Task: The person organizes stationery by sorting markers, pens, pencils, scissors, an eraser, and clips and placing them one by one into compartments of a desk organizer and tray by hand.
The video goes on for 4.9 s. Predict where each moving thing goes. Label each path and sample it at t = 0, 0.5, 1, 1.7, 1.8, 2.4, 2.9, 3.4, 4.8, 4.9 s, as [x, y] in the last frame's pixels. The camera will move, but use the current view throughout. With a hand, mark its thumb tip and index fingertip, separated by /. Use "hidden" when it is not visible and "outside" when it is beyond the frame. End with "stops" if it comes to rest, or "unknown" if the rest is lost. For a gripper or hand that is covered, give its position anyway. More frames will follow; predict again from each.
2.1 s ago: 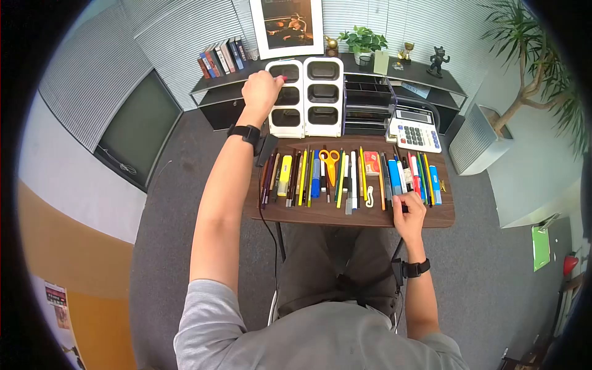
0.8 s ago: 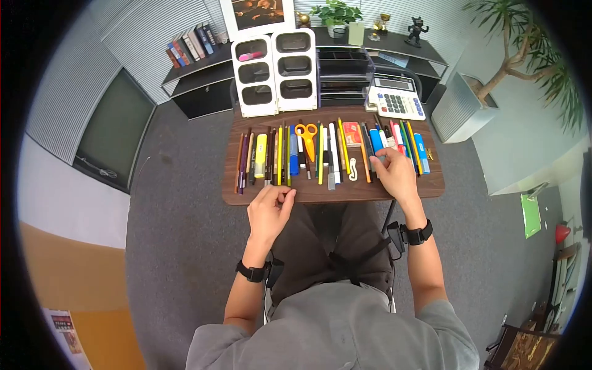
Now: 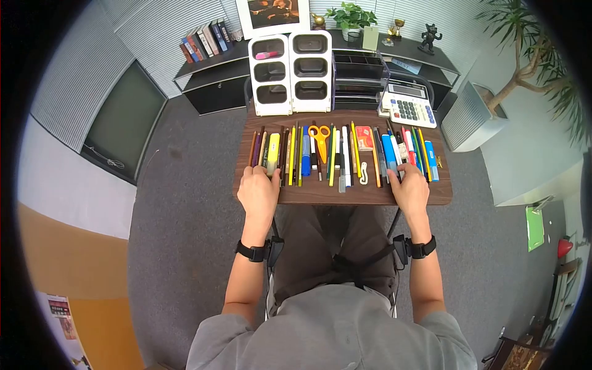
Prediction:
yellow highlighter: [273, 153] [273, 156] [273, 157] [266, 59] [267, 55] [270, 54] stops
blue highlighter: [389, 153] [389, 153] [389, 153] [389, 153] [389, 153] [389, 153] [389, 153] [389, 153] [264, 85] [252, 64]
left hand: [275, 171]/[263, 172] [275, 176]/[265, 176] [274, 177]/[263, 178] [261, 66]/[248, 70] [264, 59]/[251, 63] [283, 52]/[259, 53] [333, 167]/[323, 160] [360, 203]/[350, 196] [256, 106]/[250, 91] [245, 80]/[240, 66]

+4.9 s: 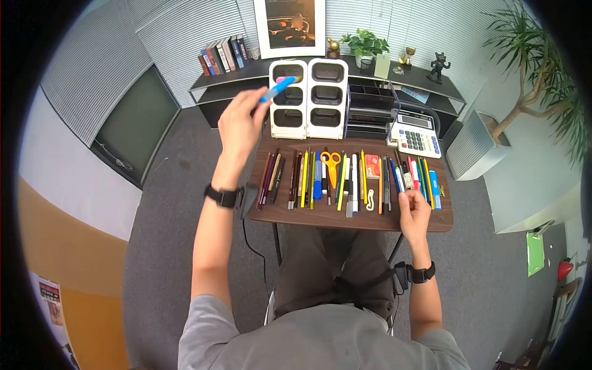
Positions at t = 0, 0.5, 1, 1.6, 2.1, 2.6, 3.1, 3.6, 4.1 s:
blue highlighter: [277, 90] [284, 75] [287, 74] stops
blue highlighter: [435, 188] [435, 188] [435, 188] [440, 178] [368, 181] [279, 76] [289, 75] [281, 74] [282, 75]
left hand: [267, 103]/[264, 89] [281, 78]/[280, 70] [289, 80]/[281, 67] [322, 168]/[314, 151] [346, 220]/[358, 209] [271, 86]/[267, 73] [286, 78]/[285, 70] [288, 83]/[279, 65] [280, 88]/[270, 72]
right hand: [401, 194]/[402, 198] [417, 197]/[417, 203] [444, 187]/[448, 190] [438, 191]/[443, 187] [361, 189]/[358, 198] [394, 195]/[405, 187] [389, 197]/[401, 188] unknown

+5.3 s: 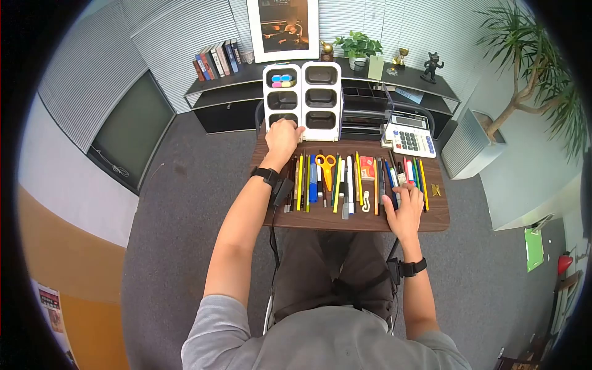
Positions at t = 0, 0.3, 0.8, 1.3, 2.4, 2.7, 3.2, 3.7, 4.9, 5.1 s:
dark blue marker: [314, 183] [314, 183] [314, 183] [314, 183] [314, 183] [314, 183] [314, 183] [314, 183] [313, 180] [302, 170]
left hand: [303, 130]/[294, 130] [305, 129]/[295, 130] [304, 129]/[295, 130] [310, 127]/[295, 127] [311, 122]/[295, 127] [309, 128]/[293, 128] [276, 135]/[263, 128] [279, 137]/[269, 126] [317, 194]/[303, 195] [299, 179]/[289, 181]

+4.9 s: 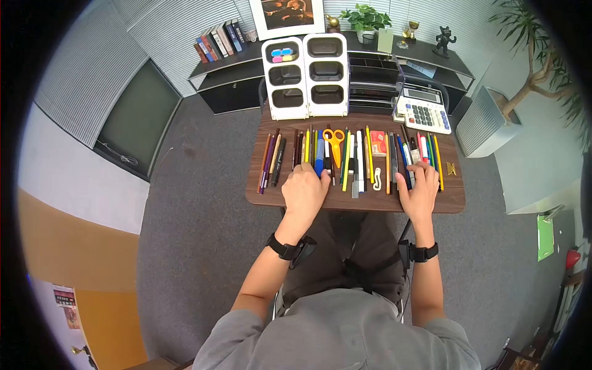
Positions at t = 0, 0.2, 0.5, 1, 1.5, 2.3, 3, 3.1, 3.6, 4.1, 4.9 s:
dark blue marker: [320, 157] [305, 147] [312, 68] [325, 60] [338, 51] stops
black marker: [278, 163] [278, 163] hidden hidden hidden [278, 162] [316, 58] [321, 56] [330, 52] stops
left hand: [324, 171]/[310, 173] [304, 156]/[293, 158] [308, 84]/[296, 81] [318, 59]/[308, 51] [316, 64]/[310, 51] [279, 180]/[268, 179] [312, 69]/[302, 65] [317, 64]/[308, 59] [330, 61]/[326, 55] [334, 149]/[330, 138] [341, 212]/[337, 205]
right hand: [399, 176]/[411, 167] [399, 176]/[411, 167] [399, 176]/[411, 168] [398, 177]/[411, 169] [398, 177]/[411, 169] [402, 175]/[413, 166] [402, 176]/[413, 167] [402, 176]/[413, 168] [403, 176]/[415, 168] [430, 170]/[437, 169] [425, 176]/[433, 169]

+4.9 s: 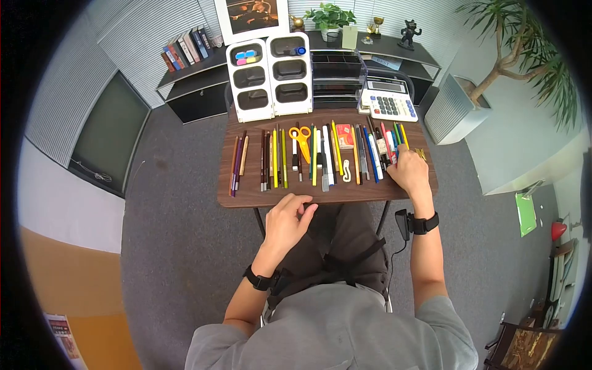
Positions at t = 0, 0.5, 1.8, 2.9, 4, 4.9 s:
red marker: [392, 149] [393, 160] [273, 57] [286, 55] stops
left hand: [313, 206]/[308, 199] [318, 208]/[313, 201] [276, 62]/[271, 55] [260, 66]/[252, 55] [249, 113]/[237, 107] [243, 116]/[233, 111]
right hand: [394, 164]/[402, 156] [396, 177]/[403, 164] [380, 168]/[390, 158] [377, 171]/[386, 161] [295, 122]/[297, 113] [298, 107]/[292, 104]

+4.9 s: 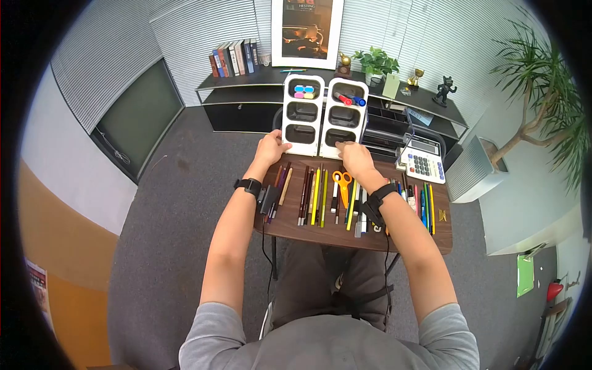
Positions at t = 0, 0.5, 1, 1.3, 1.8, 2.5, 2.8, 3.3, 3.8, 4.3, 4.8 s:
white pen: [409, 210] [409, 210] [409, 210] [409, 210] [409, 210] [409, 210] [409, 210] [409, 210] [409, 210] [408, 209] [392, 214]
left hand: [290, 146]/[281, 139] [289, 145]/[289, 137] [289, 146]/[288, 139] [289, 146]/[287, 135] [290, 146]/[287, 132] [290, 147]/[285, 130] [292, 155]/[284, 139] [359, 234]/[353, 225] [370, 237]/[361, 233] [373, 239]/[366, 233] [388, 233]/[389, 222]
right hand: [344, 151]/[339, 147] [344, 153]/[340, 147] [343, 152]/[340, 148] [355, 140]/[364, 144] [361, 131]/[368, 135] [360, 132]/[371, 135] [386, 159]/[394, 166] [422, 216]/[423, 222] [411, 222]/[417, 227] [407, 227]/[411, 233] [398, 224]/[404, 226]

